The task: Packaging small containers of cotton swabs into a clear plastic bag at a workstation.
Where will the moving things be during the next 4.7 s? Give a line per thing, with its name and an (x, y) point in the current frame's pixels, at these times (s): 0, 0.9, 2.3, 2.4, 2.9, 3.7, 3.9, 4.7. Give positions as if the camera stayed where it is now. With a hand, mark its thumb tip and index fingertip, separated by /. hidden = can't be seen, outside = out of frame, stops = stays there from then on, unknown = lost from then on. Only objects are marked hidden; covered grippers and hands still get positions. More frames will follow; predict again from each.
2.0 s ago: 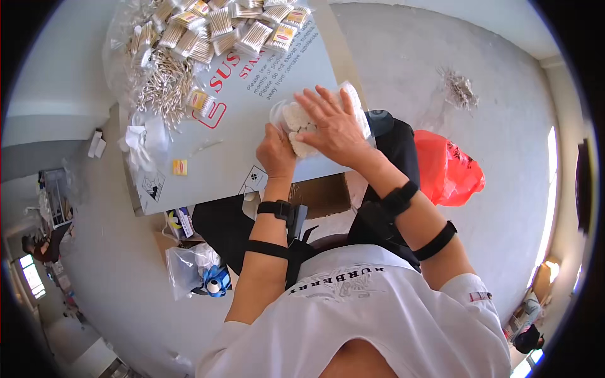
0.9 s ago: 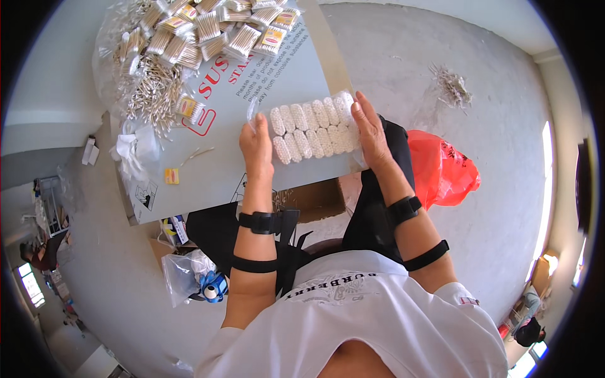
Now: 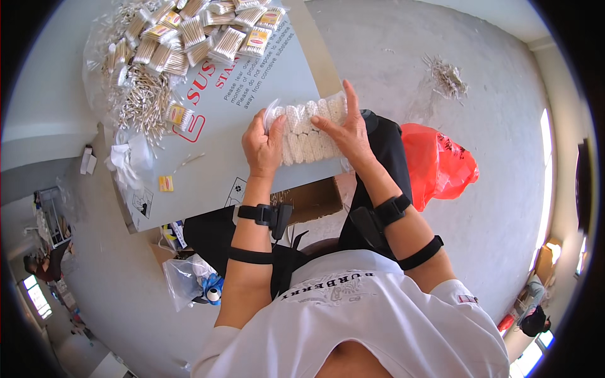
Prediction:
clear plastic bag of swab packs: (307, 132) (298, 137) (306, 137) (309, 138) (302, 138) (306, 138) (309, 137) (302, 146)
left hand: (283, 115)/(269, 108) (244, 107)/(254, 110) (279, 145)/(275, 134) (286, 142)/(287, 128) (281, 135)/(287, 125) (294, 137)/(292, 133) (296, 139)/(297, 138) (279, 158)/(271, 151)
right hand: (311, 119)/(342, 83) (319, 116)/(328, 102) (313, 143)/(312, 127) (314, 145)/(314, 131) (311, 138)/(310, 130) (310, 134)/(314, 126) (318, 131)/(314, 125) (358, 142)/(339, 123)

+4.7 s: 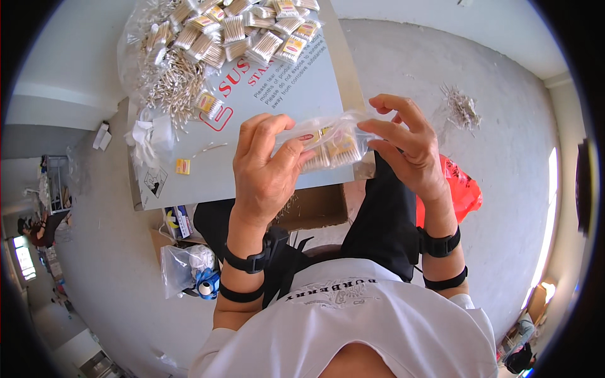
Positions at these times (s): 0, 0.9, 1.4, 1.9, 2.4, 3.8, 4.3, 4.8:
clear plastic bag of swab packs: (326, 144) (320, 147) (320, 138) (325, 132) (325, 136) (323, 147) (343, 145) (351, 148)
small cotton swab pack: (209, 104) (210, 105) (221, 107) (221, 107) (221, 107) (220, 103) (355, 145) (351, 145)
left hand: (303, 152)/(299, 143) (212, 105)/(194, 96) (228, 96)/(218, 81) (310, 181)/(325, 154) (310, 185)/(321, 166) (225, 108)/(218, 103) (344, 158)/(341, 131) (342, 136)/(334, 122)
right hand: (375, 148)/(362, 127) (372, 144)/(391, 149) (386, 146)/(398, 137) (355, 171)/(350, 165) (353, 178)/(351, 177) (394, 139)/(404, 118) (382, 137)/(391, 138) (379, 131)/(383, 134)

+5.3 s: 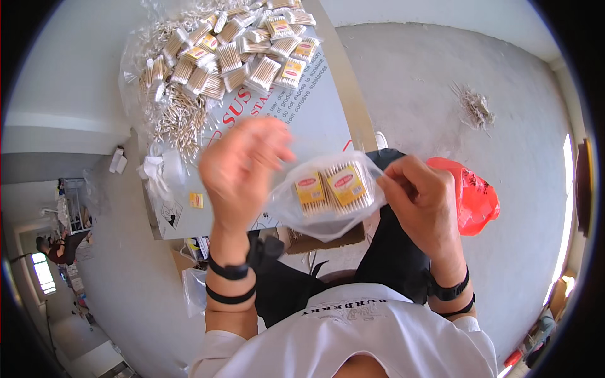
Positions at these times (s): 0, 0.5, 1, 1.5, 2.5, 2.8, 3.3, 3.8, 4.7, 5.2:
clear plastic bag of swab packs: (329, 194) (321, 193) (320, 197) (308, 207) (321, 194) (308, 195) (310, 189) (334, 189) (318, 203) (348, 215)
small cotton swab pack: (346, 186) (343, 186) (338, 189) (328, 215) hidden hidden hidden hidden hidden hidden
small cotton swab pack: (291, 73) (290, 74) (290, 120) (226, 157) (315, 210) (307, 205) (309, 186) (312, 198) (303, 202) (306, 202)
small cotton swab pack: (264, 74) (260, 95) (257, 111) (254, 118) (254, 118) (254, 118) (254, 118) (254, 118) (236, 134) (355, 211)
left hand: (276, 132)/(283, 128) (296, 88)/(284, 63) (291, 137)/(283, 112) (212, 167)/(199, 132) (300, 199)/(315, 177) (270, 183)/(261, 169) (272, 169)/(267, 174) (282, 164)/(281, 168) (234, 147)/(233, 131) (341, 197)/(353, 188)
right hand: (387, 181)/(397, 183) (379, 190)/(388, 187) (379, 180)/(388, 182) (353, 206)/(365, 189) (344, 202)/(347, 200) (320, 195)/(338, 185) (325, 178)/(333, 173) (326, 210)/(331, 203) (378, 182)/(408, 155) (380, 184)/(380, 174)

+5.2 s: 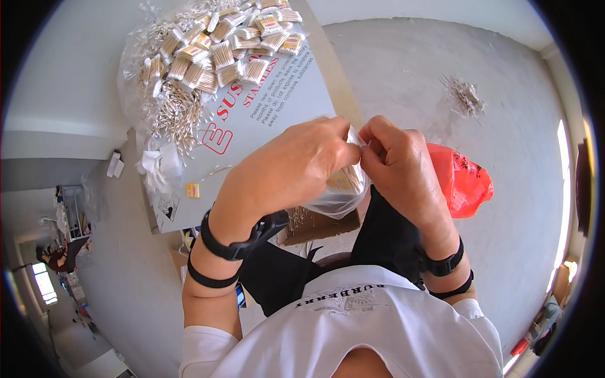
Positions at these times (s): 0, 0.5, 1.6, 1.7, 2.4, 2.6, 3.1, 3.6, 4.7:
clear plastic bag of swab packs: (340, 180) (318, 167) (313, 166) (315, 168) (309, 163) (316, 161) (323, 168) (319, 164) (306, 162)
small cotton swab pack: (346, 176) (338, 164) (334, 161) (333, 162) hidden hidden hidden hidden (330, 155)
small cotton swab pack: (253, 71) (253, 71) (216, 93) (249, 134) (305, 173) (295, 177) (302, 171) (294, 171) (286, 156)
small cotton swab pack: (223, 54) (223, 54) (223, 54) (223, 54) (223, 54) (223, 54) (223, 54) (227, 60) (259, 110)
left hand: (332, 161)/(343, 152) (272, 76)/(271, 72) (214, 110)/(210, 102) (234, 142)/(228, 115) (269, 156)/(256, 146) (279, 156)/(271, 154) (279, 140)/(272, 142) (256, 68)/(240, 52) (266, 125)/(254, 106)
right hand: (368, 149)/(367, 140) (367, 154)/(377, 143) (358, 149)/(374, 144) (354, 152)/(369, 144) (333, 183)/(334, 170) (318, 185)/(319, 174) (320, 178)/(320, 162) (329, 188)/(320, 172) (350, 169)/(352, 153)

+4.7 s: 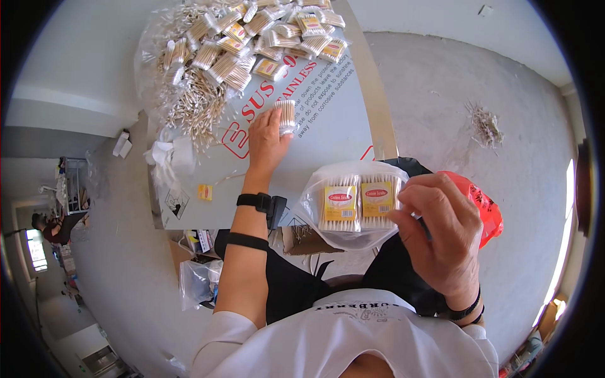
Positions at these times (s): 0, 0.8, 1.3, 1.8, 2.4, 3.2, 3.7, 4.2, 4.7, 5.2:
clear plastic bag of swab packs: (352, 203) (374, 204) (376, 200) (355, 202) (366, 201) (345, 203) (366, 200) (356, 201) (375, 202) (380, 211)
small cotton swab pack: hidden (369, 200) (374, 201) (379, 197) (372, 189) hidden hidden (370, 187) stops
small cotton swab pack: (285, 115) (282, 132) (282, 132) (277, 130) (355, 213) (337, 209) (337, 205) (337, 202) hidden hidden
left hand: (290, 132)/(279, 111) (356, 199)/(382, 175) (371, 187)/(377, 169) (271, 138)/(280, 119) (328, 198)/(344, 188) (310, 178)/(303, 170) (347, 222)/(359, 205) (325, 183)/(309, 162) (356, 217)/(373, 211) (368, 216)/(376, 208)
right hand: (395, 217)/(405, 205) (416, 201)/(418, 192) (387, 196)/(409, 177) (387, 194)/(401, 178) (398, 193)/(406, 172) (359, 210)/(359, 182) (375, 215)/(373, 194) (403, 203)/(425, 188) (414, 190)/(414, 186) (392, 191)/(400, 185)

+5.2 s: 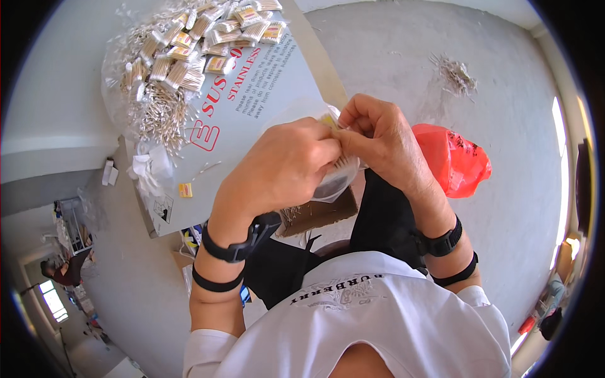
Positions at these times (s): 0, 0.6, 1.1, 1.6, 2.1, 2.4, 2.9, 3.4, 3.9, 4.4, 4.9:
clear plastic bag of swab packs: (333, 161) (311, 143) (309, 149) (308, 143) (303, 162) (308, 166) (314, 154) (324, 157) (308, 148) (327, 141) (322, 144)
left hand: (323, 168)/(329, 159) (308, 172)/(297, 167) (309, 158)/(313, 144) (301, 178)/(299, 167) (290, 145)/(287, 142) (297, 149)/(288, 148) (298, 153)/(290, 158) (317, 146)/(302, 145) (273, 148)/(271, 164) (278, 155)/(279, 170) (276, 153)/(278, 166)
right hand: (339, 138)/(348, 132) (354, 120)/(357, 116) (329, 142)/(323, 138) (332, 171)/(328, 164) (327, 172)/(326, 160) (321, 150)/(321, 150) (318, 153)/(325, 145) (313, 139)/(329, 137) (336, 125)/(339, 121) (289, 165)/(283, 131) (307, 156)/(312, 109)

